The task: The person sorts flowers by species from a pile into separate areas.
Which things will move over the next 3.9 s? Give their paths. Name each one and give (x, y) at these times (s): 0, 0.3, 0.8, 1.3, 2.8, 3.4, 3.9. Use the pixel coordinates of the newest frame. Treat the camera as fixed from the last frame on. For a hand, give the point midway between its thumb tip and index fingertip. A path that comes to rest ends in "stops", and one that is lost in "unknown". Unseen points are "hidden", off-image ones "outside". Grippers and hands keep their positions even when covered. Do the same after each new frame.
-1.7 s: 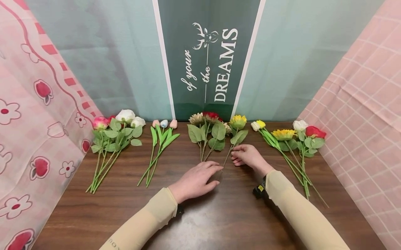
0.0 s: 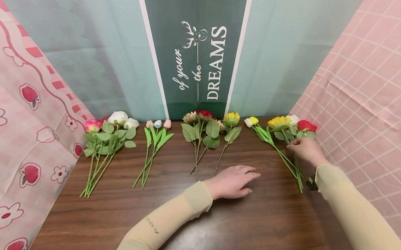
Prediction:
yellow sunflower: (288, 141) (287, 138) (253, 129) (223, 128) (225, 132) stops
left hand: (261, 184) (260, 184) (244, 169) (227, 167) (218, 164) (224, 171) (248, 181)
right hand: (295, 148) (294, 143) (257, 133) (225, 134) (230, 136) (237, 139) (286, 143)

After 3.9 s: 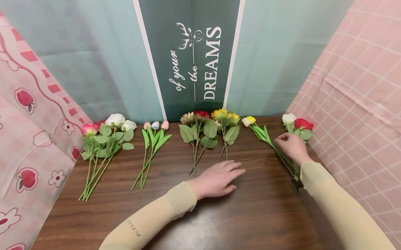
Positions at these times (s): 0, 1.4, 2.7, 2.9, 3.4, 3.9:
white tulip: (268, 142) (272, 143) (192, 136) (180, 138) (144, 145) (146, 148)
left hand: (246, 180) (252, 185) (196, 143) (184, 144) (145, 151) (146, 153)
right hand: (283, 141) (288, 155) (199, 158) (195, 159) (170, 165) (170, 169)

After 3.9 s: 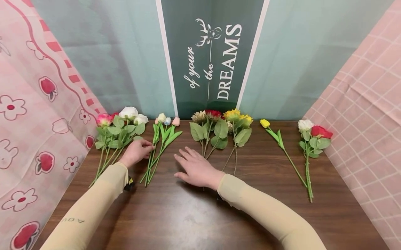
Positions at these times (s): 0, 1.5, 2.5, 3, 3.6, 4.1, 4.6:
yellow tulip: (283, 148) (284, 148) (282, 150) (275, 140) (213, 135) (193, 138) (161, 140)
left hand: (156, 148) (274, 197) (269, 194) (255, 168) (221, 142) (199, 143) (164, 144)
right hand: (177, 166) (303, 167) (300, 167) (284, 158) (221, 158) (204, 160) (184, 165)

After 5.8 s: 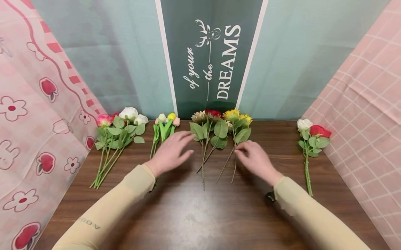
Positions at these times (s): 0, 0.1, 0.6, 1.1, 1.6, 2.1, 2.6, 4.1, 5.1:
red rose: (312, 149) (312, 149) (312, 148) (311, 148) (305, 147) (281, 134) (240, 125) (101, 136) (103, 138)
left hand: (197, 143) (208, 150) (254, 192) unknown
right hand: (241, 151) (257, 150) (315, 162) (312, 163) (308, 160) (282, 145) (239, 139) (164, 169) (171, 167)

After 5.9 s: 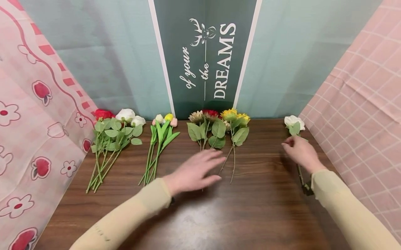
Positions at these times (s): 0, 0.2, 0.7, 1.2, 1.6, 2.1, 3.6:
white rose: (296, 140) (296, 145) (295, 145) (293, 143) (271, 127) (222, 128) (103, 137)
left hand: (227, 168) (255, 186) (265, 195) (261, 187) (247, 170) (223, 169) (100, 165)
right hand: (290, 143) (305, 150) (303, 159) (298, 155) (272, 143) (225, 141) (159, 166)

